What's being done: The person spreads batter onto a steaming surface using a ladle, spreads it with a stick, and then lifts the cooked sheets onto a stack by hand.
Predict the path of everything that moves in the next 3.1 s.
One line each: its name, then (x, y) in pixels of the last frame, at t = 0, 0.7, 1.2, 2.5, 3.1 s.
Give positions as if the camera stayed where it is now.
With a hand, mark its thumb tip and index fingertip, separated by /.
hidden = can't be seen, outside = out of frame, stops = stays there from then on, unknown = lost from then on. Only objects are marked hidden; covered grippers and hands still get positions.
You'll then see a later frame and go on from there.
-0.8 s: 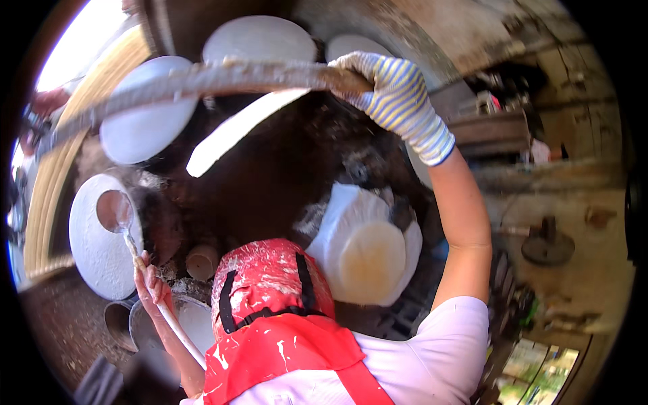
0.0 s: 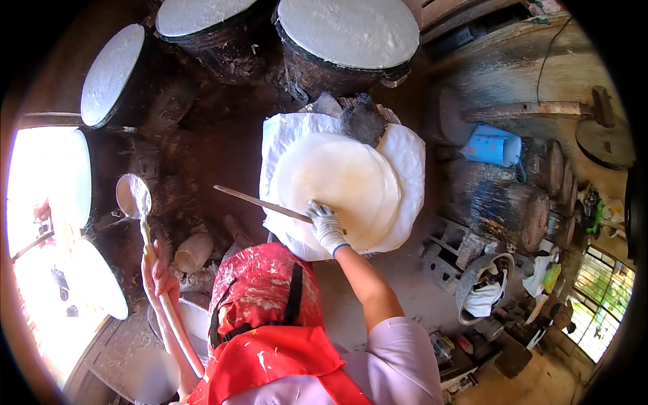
long-handled ladle: (156, 332) (175, 329) (203, 329) (179, 339) (169, 332)
flat wooden stick: (271, 207) (261, 177) (172, 299) (128, 315) (127, 292)
round cooked sheet: (330, 188) (290, 203) (290, 203) hidden hidden
right hand: (316, 225)/(312, 215) (271, 229)/(273, 227) (187, 304)/(186, 297) (145, 288)/(130, 292) (141, 278)/(133, 274)

